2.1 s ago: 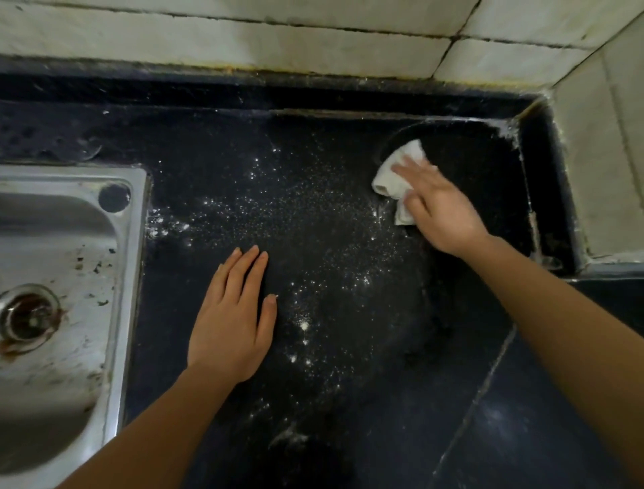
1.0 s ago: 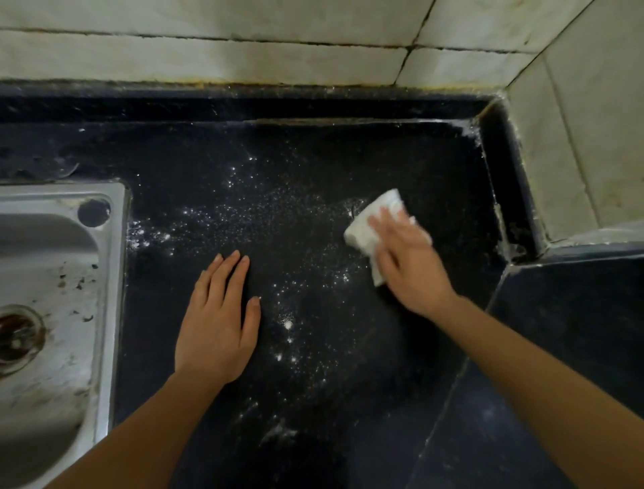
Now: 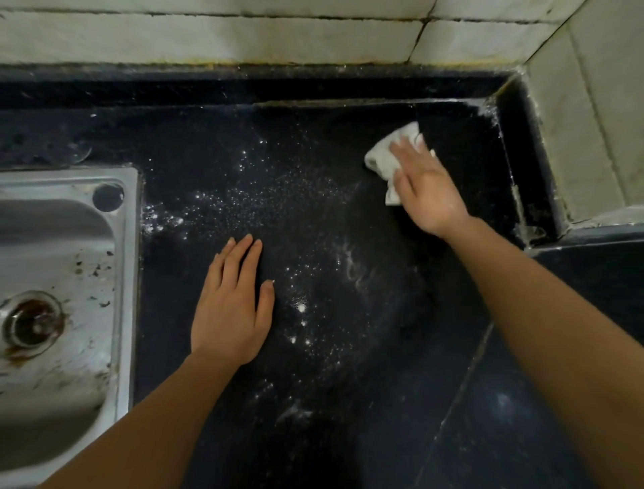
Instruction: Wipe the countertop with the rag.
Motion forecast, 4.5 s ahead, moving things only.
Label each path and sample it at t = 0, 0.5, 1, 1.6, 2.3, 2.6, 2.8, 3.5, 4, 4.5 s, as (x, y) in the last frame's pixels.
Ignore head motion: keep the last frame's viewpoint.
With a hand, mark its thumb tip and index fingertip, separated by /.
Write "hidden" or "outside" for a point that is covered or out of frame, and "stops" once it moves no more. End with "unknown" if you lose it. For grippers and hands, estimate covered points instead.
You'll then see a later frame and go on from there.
white rag: (395, 159) (363, 269) (421, 226) (467, 188) (385, 184) (356, 298) (362, 306) (352, 331) (328, 223) (461, 326)
left hand: (269, 277)/(255, 242) (269, 278)/(254, 242) (270, 280)/(253, 242) (270, 280)/(255, 243) (268, 280)/(255, 242) (268, 281)/(255, 243) (269, 280)/(254, 243) (268, 280)/(254, 242) (267, 281)/(254, 242) (234, 335)/(230, 281)
right hand: (397, 169)/(395, 142) (376, 284)/(355, 256) (416, 243)/(417, 214) (452, 196)/(469, 170) (382, 198)/(386, 165) (364, 321)/(349, 281) (374, 320)/(353, 283) (365, 351)/(339, 317) (332, 241)/(327, 206) (442, 333)/(465, 302)

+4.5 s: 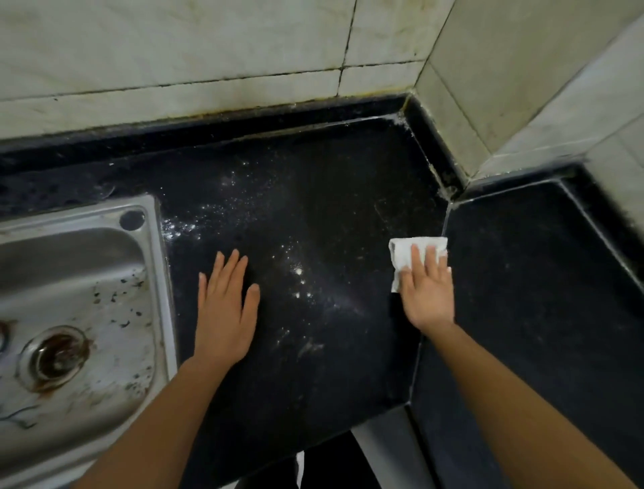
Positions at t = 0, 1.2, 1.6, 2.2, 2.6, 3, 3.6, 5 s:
white rag: (417, 261) (410, 294) (275, 367) (269, 306) (355, 221) (244, 319) (254, 279) (284, 303)
left hand: (255, 283)/(243, 254) (210, 359)/(175, 325) (211, 359)/(174, 325) (211, 357)/(168, 326) (208, 360)/(169, 325) (208, 360)/(170, 323) (210, 354)/(171, 322) (188, 331)/(158, 303)
right hand: (405, 268)/(415, 245) (403, 300)/(413, 278) (278, 391)/(272, 358) (266, 327)/(268, 303) (349, 230)/(353, 210) (267, 333)/(246, 314) (247, 302)/(243, 277) (278, 328)/(276, 304)

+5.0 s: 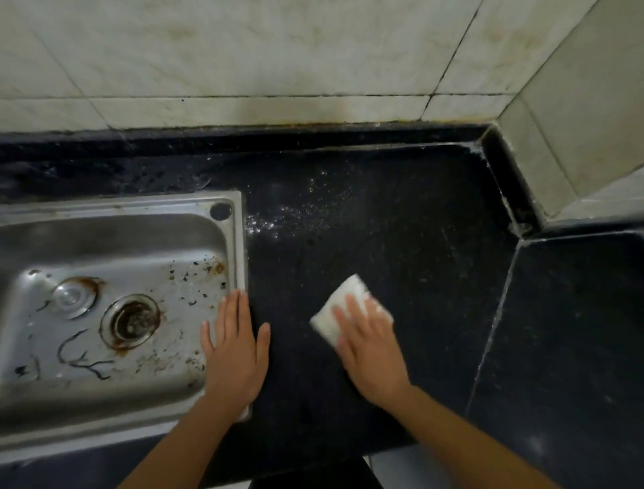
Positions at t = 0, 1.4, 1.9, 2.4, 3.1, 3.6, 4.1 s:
white rag: (348, 311) (305, 173) (359, 162) (255, 177) (261, 248) (257, 223) (316, 185)
left hand: (265, 320)/(239, 290) (243, 250)/(228, 233) (243, 251)/(229, 234) (243, 252)/(229, 234) (230, 256)/(233, 247) (218, 249)/(230, 242) (251, 268)/(227, 246)
right hand: (341, 333)/(338, 309) (297, 187)/(304, 168) (348, 169)/(362, 152) (254, 188)/(247, 169) (269, 266)/(254, 251) (258, 240)/(249, 216) (320, 199)/(316, 171)

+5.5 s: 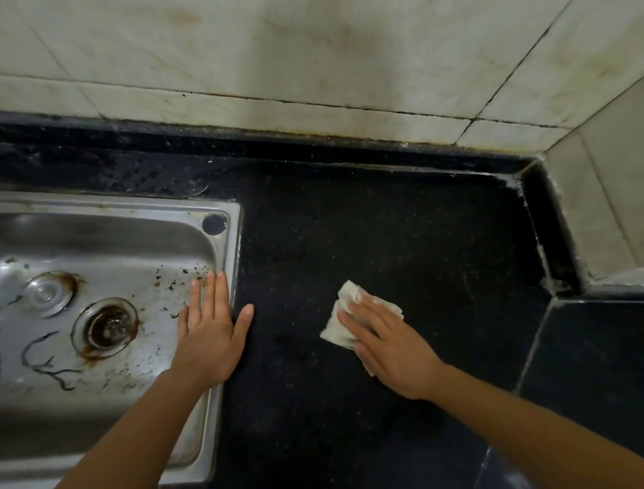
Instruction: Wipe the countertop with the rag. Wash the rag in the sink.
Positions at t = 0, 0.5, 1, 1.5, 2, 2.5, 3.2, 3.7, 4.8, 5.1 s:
white rag: (356, 320) (392, 236) (315, 396) (283, 425) (370, 479) (253, 423) outside outside outside outside
left hand: (247, 303)/(217, 269) (249, 305)/(219, 270) (245, 362)/(219, 314) outside/(193, 423) outside/(147, 454) outside/(98, 424) outside outside outside outside
right hand: (356, 342)/(342, 311) (383, 244)/(392, 224) (325, 424)/(313, 383) (269, 460)/(282, 417) outside/(368, 457) (249, 442)/(262, 401) outside outside outside outside

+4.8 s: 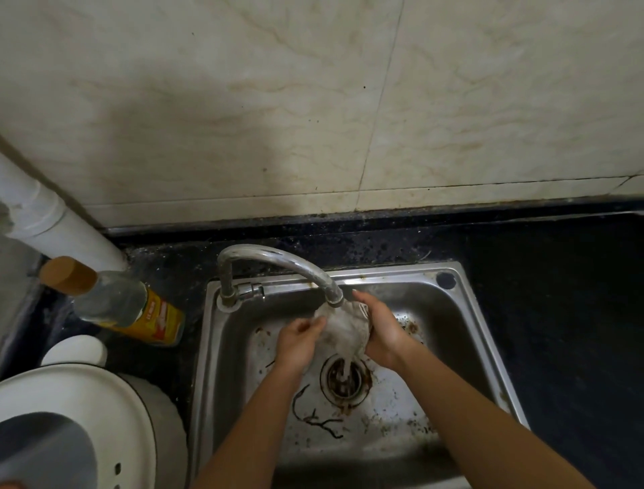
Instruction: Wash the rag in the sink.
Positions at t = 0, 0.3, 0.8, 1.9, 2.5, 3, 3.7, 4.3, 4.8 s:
white rag: (343, 327) (343, 328) (350, 331) (335, 331) (329, 324) (334, 327) (324, 325) (331, 321) (326, 323)
left hand: (323, 314)/(325, 319) (322, 315)/(325, 318) (329, 310)/(333, 308) (320, 295)/(332, 310) (317, 302)/(323, 308) (322, 300)/(337, 311) (310, 292)/(328, 300) (325, 303)/(339, 313) (314, 293)/(330, 313)
right hand: (352, 292)/(325, 308) (346, 302)/(338, 311) (350, 333)/(350, 323) (333, 311)/(326, 322) (336, 319)/(332, 320) (341, 301)/(339, 329) (332, 308)/(333, 314) (343, 291)/(337, 307) (333, 301)/(334, 322)

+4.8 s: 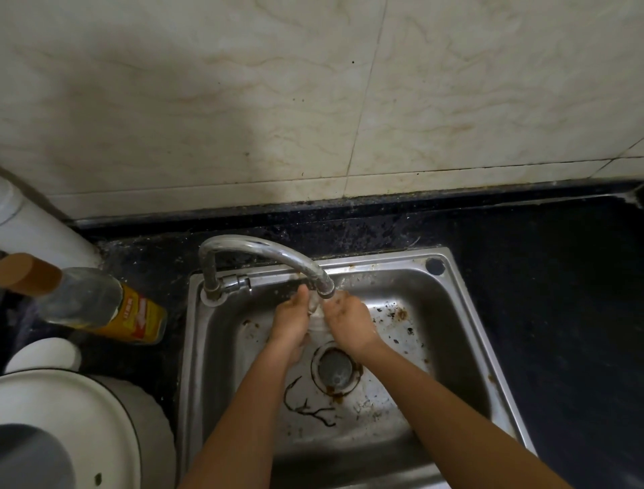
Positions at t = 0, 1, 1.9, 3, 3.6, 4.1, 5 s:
left hand: (303, 283)/(320, 303) (309, 289)/(314, 297) (317, 290)/(322, 297) (311, 290)/(314, 306) (308, 286)/(325, 301) (315, 288)/(332, 305) (317, 321)/(314, 294)
right hand: (323, 291)/(325, 312) (325, 297)/(328, 292) (317, 307)/(322, 304) (326, 314)/(325, 325) (326, 295)/(330, 305) (332, 286)/(334, 315) (329, 301)/(324, 301)

